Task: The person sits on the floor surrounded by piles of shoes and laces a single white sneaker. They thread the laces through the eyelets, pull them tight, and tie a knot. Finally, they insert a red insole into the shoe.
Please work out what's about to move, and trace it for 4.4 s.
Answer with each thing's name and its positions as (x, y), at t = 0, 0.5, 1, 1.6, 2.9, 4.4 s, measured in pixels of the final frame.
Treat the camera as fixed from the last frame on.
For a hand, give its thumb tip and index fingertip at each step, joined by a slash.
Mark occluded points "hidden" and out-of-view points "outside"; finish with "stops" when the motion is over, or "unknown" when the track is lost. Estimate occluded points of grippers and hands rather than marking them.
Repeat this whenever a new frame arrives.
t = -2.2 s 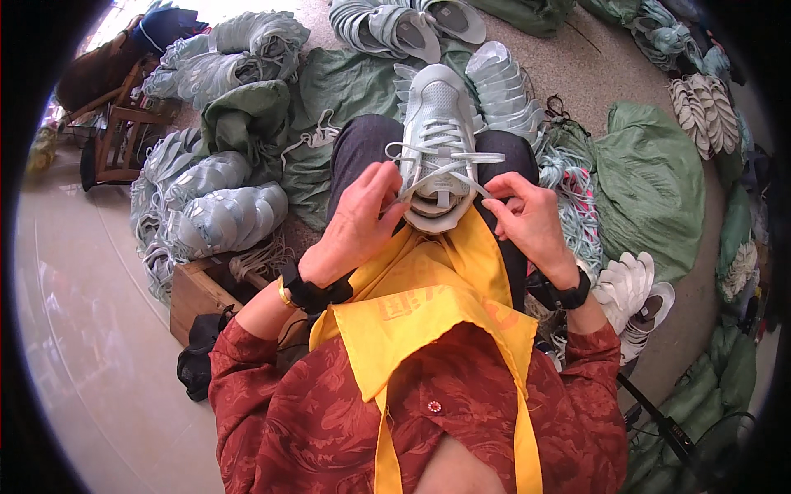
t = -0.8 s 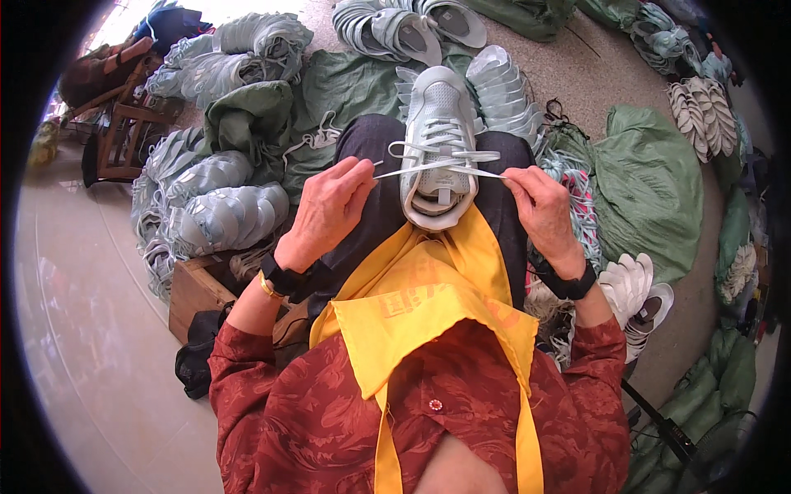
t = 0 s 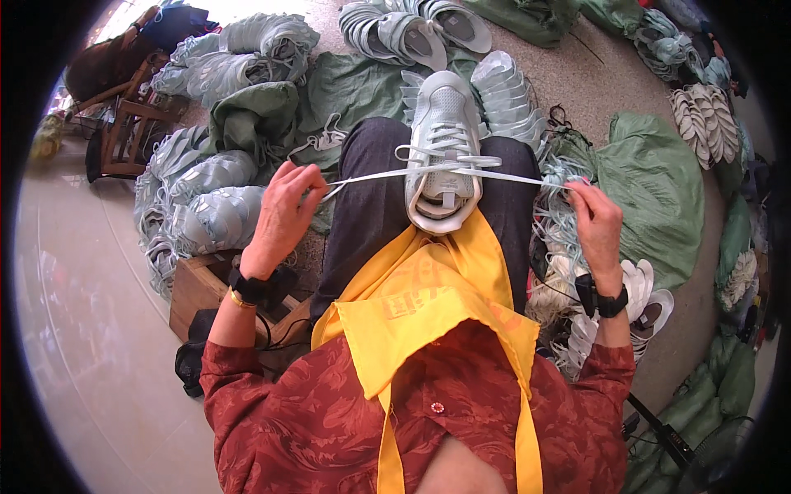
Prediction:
left hand: (320, 188)/(317, 186) (278, 200)/(274, 197) (279, 155)/(275, 153) (405, 176)/(398, 180) (406, 169)/(401, 169) (420, 171)/(414, 169)
right hand: (575, 193)/(572, 184) (587, 206)/(581, 197) (566, 192)/(564, 201) (502, 177)/(494, 170) (491, 179)/(490, 171) (484, 193)/(480, 182)

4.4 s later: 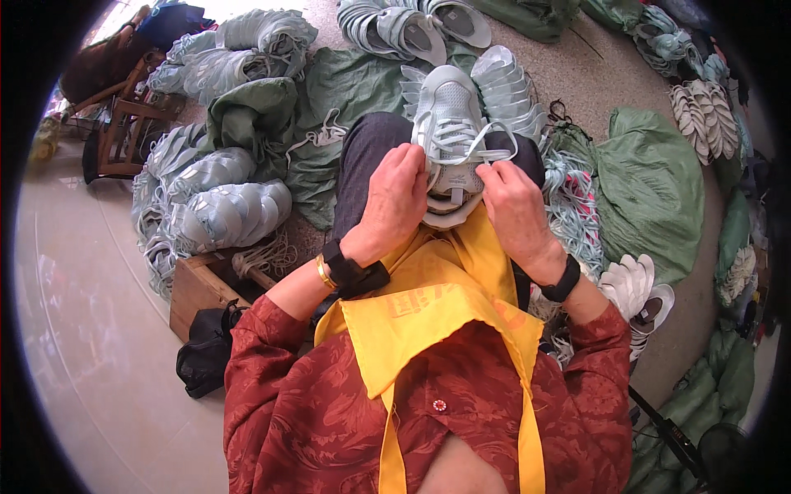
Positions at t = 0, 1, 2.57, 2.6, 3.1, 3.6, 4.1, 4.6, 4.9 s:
stack of laced pale sneaker uppers: (449, 143) (447, 146) (450, 145) (449, 144) (449, 145) (448, 146) (446, 144) (427, 137) (423, 135)
pale blue shoelace: (454, 151) (451, 149) (451, 154) (450, 153) (449, 155) (448, 157) (441, 150) (371, 122) (367, 121)
left hand: (424, 167)/(418, 164) (421, 174)/(414, 165) (412, 153)/(394, 147) (412, 153)/(394, 148) (401, 159)/(388, 153) (384, 167)/(369, 161) (445, 240)/(444, 212) (395, 195)/(389, 170) (392, 197)/(383, 174)
right hand: (489, 188)/(485, 177) (470, 186)/(472, 182) (499, 147)/(500, 136) (498, 145)/(498, 134) (497, 183)/(504, 174) (515, 165)/(522, 158) (480, 167)/(490, 162) (459, 218)/(451, 201) (458, 202)/(449, 191)

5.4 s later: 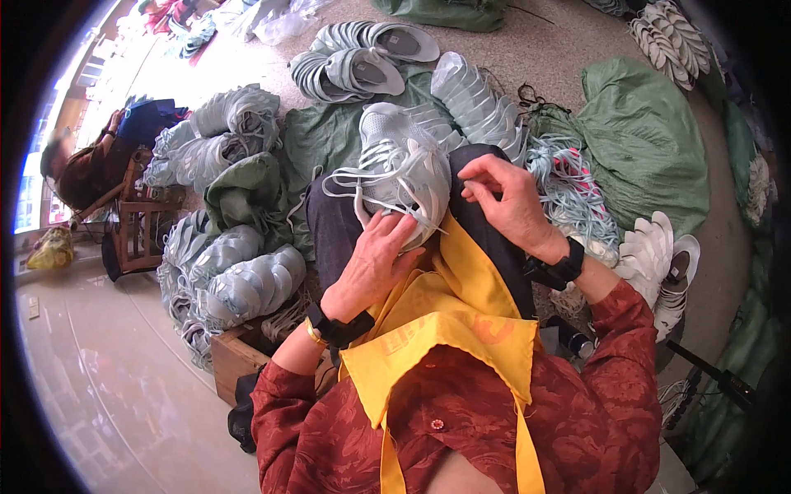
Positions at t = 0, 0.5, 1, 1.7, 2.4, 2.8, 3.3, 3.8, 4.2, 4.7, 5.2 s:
stack of laced pale sneaker uppers: (403, 173) (386, 135) (429, 87) (400, 39) (389, 109) stops
pale blue shoelace: (386, 175) (340, 147) (423, 64) (374, 56) hidden hidden hidden hidden hidden hidden hidden
stack of unlaced pale sneaker uppers: hidden hidden (369, 151) (399, 159) (401, 159) (402, 158) (405, 162) (408, 170) (409, 169) (407, 174) (407, 175)
red-capped cylinder: hidden hidden (395, 173) (409, 186) (410, 190) (411, 190) (411, 186) (414, 184) (411, 181) (409, 183) (413, 194)
left hand: (417, 251)/(413, 224) (392, 212)/(379, 179) (423, 184)/(397, 148) (405, 198)/(390, 180) (410, 205)/(395, 185) (407, 203)/(393, 183) (401, 186)/(389, 173) (388, 195)/(375, 184) (385, 194)/(373, 185) (376, 184)/(367, 180) (381, 187)/(377, 177)
right hand: (470, 184)/(469, 174) (435, 158)/(419, 142) (487, 72)/(459, 68) (417, 47)/(413, 40) (422, 119)/(407, 114) (410, 119)/(392, 106) (456, 119)/(445, 111) (436, 171)/(434, 155) (444, 173)/(442, 156) (425, 167)/(410, 152) (429, 182)/(403, 167)

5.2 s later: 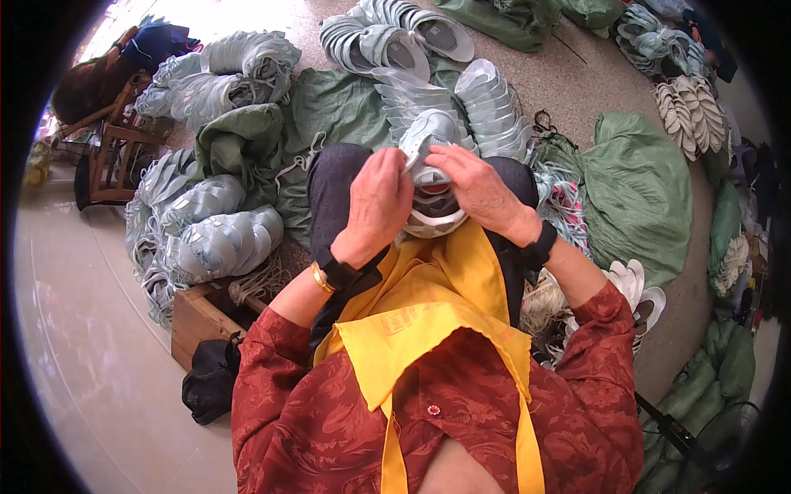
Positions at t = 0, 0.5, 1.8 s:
left hand: (405, 174)/(404, 163) (427, 192)/(439, 174) (408, 206)/(411, 185)
right hand: (450, 182)/(431, 161) (465, 197)/(465, 167) (541, 197)/(539, 199)

